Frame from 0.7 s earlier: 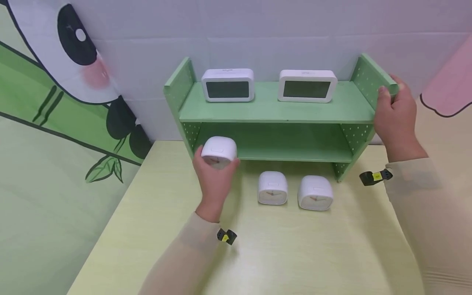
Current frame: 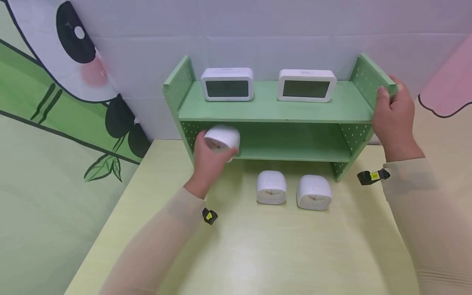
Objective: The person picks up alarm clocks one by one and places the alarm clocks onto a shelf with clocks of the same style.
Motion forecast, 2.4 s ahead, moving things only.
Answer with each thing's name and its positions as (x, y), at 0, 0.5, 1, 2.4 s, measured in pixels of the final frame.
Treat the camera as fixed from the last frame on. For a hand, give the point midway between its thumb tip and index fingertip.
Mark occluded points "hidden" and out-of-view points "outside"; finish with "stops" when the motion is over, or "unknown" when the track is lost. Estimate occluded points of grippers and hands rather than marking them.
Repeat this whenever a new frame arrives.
small white analog alarm clock: (223, 140) (227, 134) stops
left hand: (215, 139) (222, 129) stops

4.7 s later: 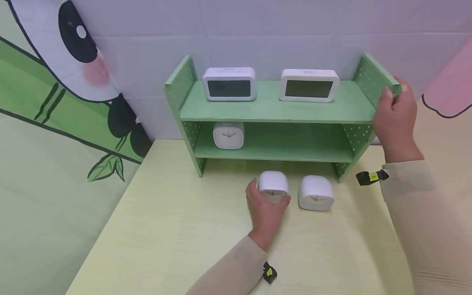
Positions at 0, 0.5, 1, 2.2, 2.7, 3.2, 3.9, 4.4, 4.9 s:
small white analog alarm clock: (273, 188) (273, 186) (273, 185) (274, 183) (274, 179) (273, 168) (272, 149) (275, 139) (279, 136)
left hand: (265, 187) (268, 185) (268, 183) (268, 182) (268, 179) (267, 168) (264, 148) (269, 139) (273, 134)

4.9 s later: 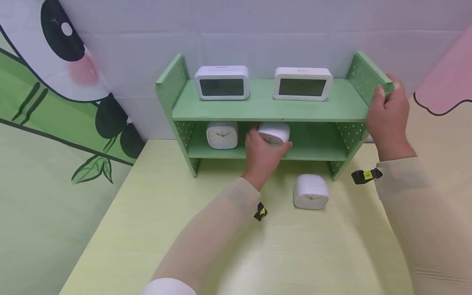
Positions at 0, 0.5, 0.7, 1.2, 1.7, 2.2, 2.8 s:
left hand: (267, 133) (266, 133) (267, 133) (267, 130) (268, 128) (249, 134) (193, 130)

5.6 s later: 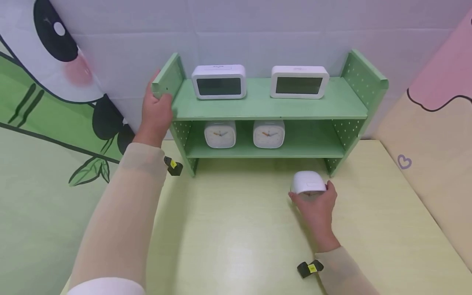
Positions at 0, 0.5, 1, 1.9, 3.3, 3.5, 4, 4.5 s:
small white analog alarm clock: (308, 187) (308, 187) (309, 185) (326, 163) (317, 134) (315, 134) stops
right hand: (303, 186) (301, 187) (302, 185) (320, 161) (312, 132) (309, 131) (306, 129) (307, 128)

